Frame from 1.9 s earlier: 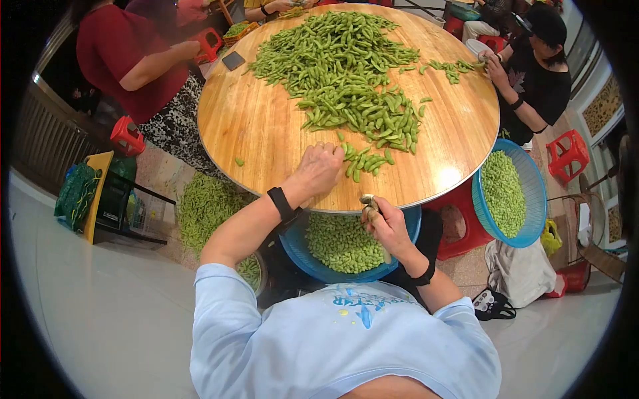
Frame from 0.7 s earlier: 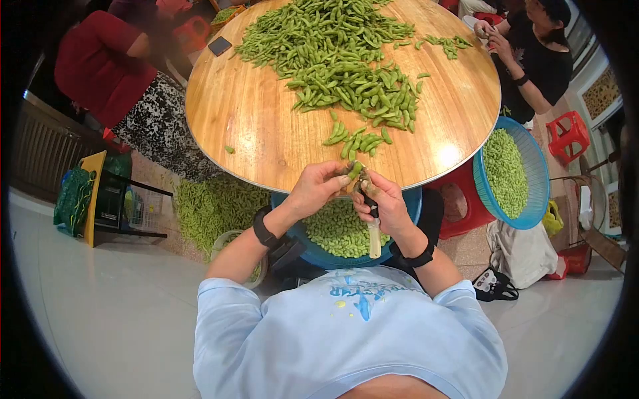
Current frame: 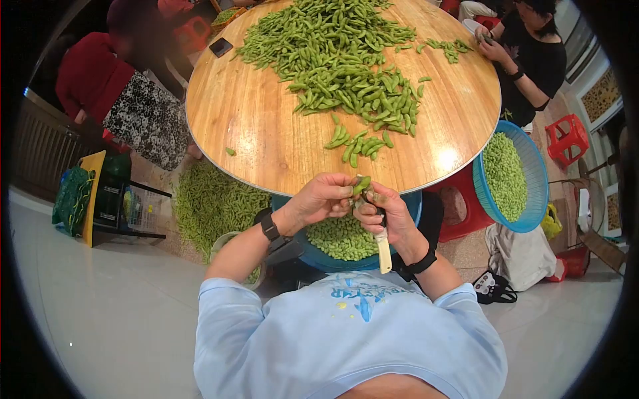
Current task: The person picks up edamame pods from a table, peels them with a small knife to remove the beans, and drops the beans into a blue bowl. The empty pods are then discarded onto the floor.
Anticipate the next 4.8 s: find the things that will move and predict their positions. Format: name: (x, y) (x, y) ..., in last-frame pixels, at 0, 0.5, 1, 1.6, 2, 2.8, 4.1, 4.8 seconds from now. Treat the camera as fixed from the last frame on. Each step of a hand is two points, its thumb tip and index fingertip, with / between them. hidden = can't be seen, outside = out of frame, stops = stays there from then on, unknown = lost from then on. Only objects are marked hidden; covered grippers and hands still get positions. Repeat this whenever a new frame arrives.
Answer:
small knife with cream handle: (380, 231) (370, 231) (372, 196) (365, 210) (366, 210) (369, 227) (371, 206) (366, 208)
green edamame pod: (361, 185) (359, 179) (358, 193) (349, 205) (350, 206) (354, 194) (356, 199) (343, 211)
left hand: (349, 188)/(358, 188) (351, 188)/(353, 180) (350, 201)/(349, 198) (337, 212)/(341, 207) (333, 213)/(336, 208) (346, 212)/(347, 207) (348, 204)/(349, 200) (325, 222)/(328, 215)
right hand: (373, 194)/(360, 190) (367, 192)/(358, 186) (364, 199)/(365, 183) (360, 212)/(359, 200) (361, 213)/(359, 205) (358, 194)/(359, 195) (356, 204)/(363, 196) (355, 215)/(356, 209)

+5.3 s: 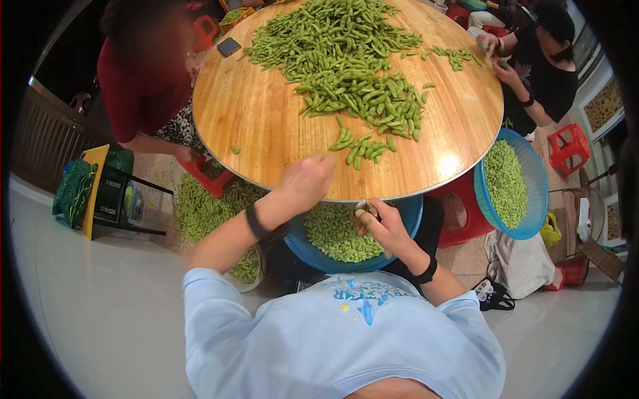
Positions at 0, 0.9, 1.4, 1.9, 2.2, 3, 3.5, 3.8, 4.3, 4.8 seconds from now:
small knife with cream handle: (377, 223) (382, 230) (382, 231) (385, 237) (382, 235) (386, 203) (379, 211) (369, 220) (356, 223) (374, 227)
green edamame pod: hidden (365, 182) (366, 185) (366, 191) (364, 190) (367, 198) (360, 212) (316, 167) (267, 120) hidden
left hand: (333, 174)/(328, 170) (362, 189)/(361, 178) (360, 191)/(360, 182) (355, 194)/(356, 183) (360, 194)/(360, 192) (361, 201)/(365, 194) (357, 220)/(359, 207) (316, 176)/(317, 161) (278, 147)/(266, 120) (225, 154)/(205, 163)
right hand: (358, 219)/(360, 216) (378, 194)/(364, 186) (376, 198)/(364, 182) (376, 198)/(366, 193) (376, 200)/(364, 195) (375, 203)/(376, 194) (368, 215)/(369, 212) (353, 225)/(358, 221) (342, 228)/(347, 224) (361, 221)/(360, 221)

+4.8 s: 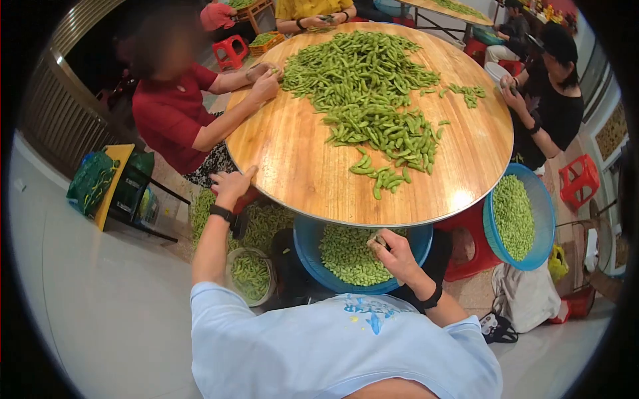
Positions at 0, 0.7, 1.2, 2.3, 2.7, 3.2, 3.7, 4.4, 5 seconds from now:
small knife with cream handle: (385, 249) (386, 272) (388, 244) (393, 252) (394, 258) (388, 256) (392, 247) (393, 239) (389, 259)
green edamame pod: hidden hidden (362, 186) (383, 210) (380, 215) (380, 212) (381, 216) (376, 225) (367, 219)
left hand: (253, 171)/(232, 177) (335, 131)/(334, 129) (364, 190)/(365, 188) (374, 211)/(377, 209) (376, 222)/(374, 213) (372, 211)/(374, 216) (373, 213)/(371, 218) (373, 233)/(374, 225) (362, 221)/(367, 218)
right hand: (374, 243)/(374, 243) (384, 242)/(374, 241) (388, 211)/(379, 198) (392, 217)/(382, 211) (394, 220)/(388, 217) (388, 222)/(379, 223) (383, 225)/(380, 215) (384, 229)/(384, 226) (381, 232)/(374, 224)

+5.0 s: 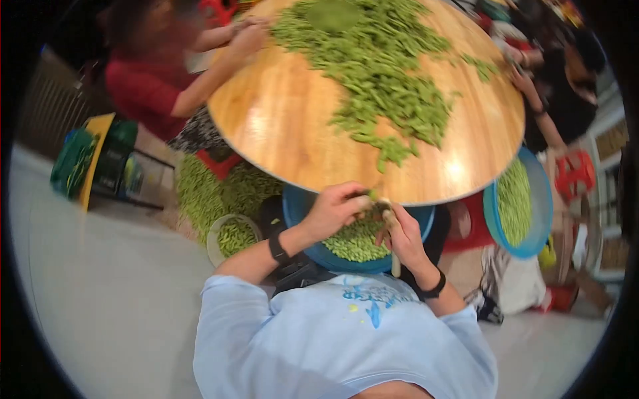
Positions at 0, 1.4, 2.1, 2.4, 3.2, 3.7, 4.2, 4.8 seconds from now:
small knife with cream handle: (393, 245) (397, 219) (386, 257) (396, 234) (393, 236) (400, 241) (394, 242) (407, 210)
green edamame pod: hidden hidden (337, 118) (364, 154) (387, 184) (386, 192) (386, 192) (380, 198)
left hand: (366, 201)/(371, 197) (363, 210)/(362, 208) (329, 121)/(328, 116) (355, 157)/(360, 155) (374, 184)/(381, 178) (382, 197)/(384, 190) (376, 190)/(378, 194) (370, 203)/(372, 190)
right hand: (386, 214)/(378, 203) (388, 219)/(386, 208) (383, 224)/(368, 220) (398, 198)/(386, 181) (398, 198)/(389, 181) (404, 198)/(391, 195) (398, 204)/(388, 196) (399, 207)/(404, 195)

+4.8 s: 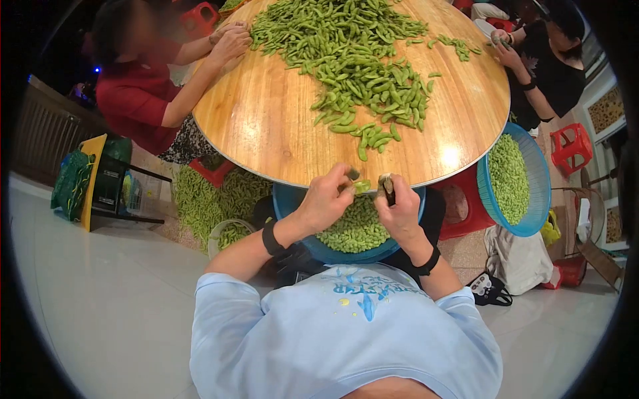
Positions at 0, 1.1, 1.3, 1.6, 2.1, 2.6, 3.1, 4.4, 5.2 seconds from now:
small knife with cream handle: (389, 195) (382, 230) (382, 239) (375, 243) (372, 243) (376, 242) (375, 238) (373, 227) (378, 234)
green edamame pod: hidden hidden hidden hidden hidden (316, 87) (298, 106) (358, 175) (360, 185)
left hand: (351, 192)/(353, 178) (228, 187)/(224, 182) (231, 120)/(229, 113) (318, 103)/(314, 99) (301, 102)/(301, 99) (304, 100)/(314, 93) (297, 110)/(300, 104) (347, 180)/(353, 175) (349, 195)/(355, 181)
right hand: (381, 193)/(385, 180) (370, 219)/(364, 213) (374, 213)/(363, 207) (366, 215)/(355, 206) (363, 215)/(350, 207) (366, 215)/(356, 208) (367, 206)/(357, 197) (371, 189)/(356, 170) (369, 192)/(362, 189)

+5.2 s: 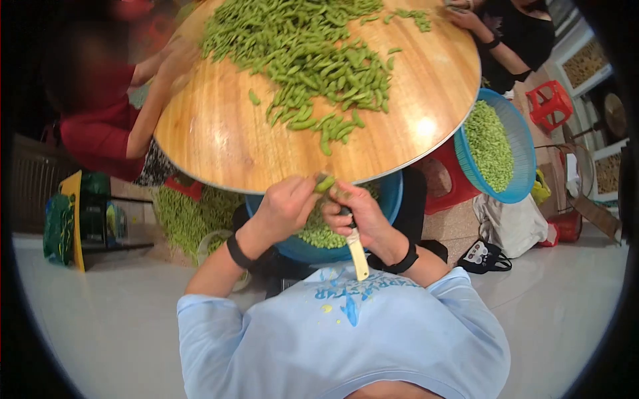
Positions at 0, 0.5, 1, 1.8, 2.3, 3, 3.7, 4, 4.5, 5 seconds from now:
small knife with cream handle: (352, 233) (354, 235) (349, 199) (338, 206) (325, 220) (353, 240) (345, 247) (345, 243) (344, 235) (347, 228)
green edamame pod: (324, 185) (325, 187) (331, 200) (319, 200) (311, 211) hidden hidden hidden hidden hidden
green edamame pod: hidden hidden hidden hidden hidden hidden (286, 155) (312, 203) (317, 198) (319, 192)
left hand: (315, 197)/(319, 182) (318, 197)/(324, 202) (324, 215)/(321, 215) (316, 204)/(317, 216) (309, 207)/(311, 218) (243, 170)/(242, 160) (284, 163)/(280, 160) (306, 206)/(305, 200) (313, 203)/(310, 197) (314, 195)/(315, 188)
right hand: (336, 190)/(327, 189) (332, 199)/(323, 199) (335, 205)/(339, 186) (332, 210)/(326, 194) (324, 222)/(317, 207) (329, 215)/(332, 223) (327, 224)/(322, 229) (329, 219)/(325, 229) (332, 208)/(316, 191) (333, 202)/(320, 183)

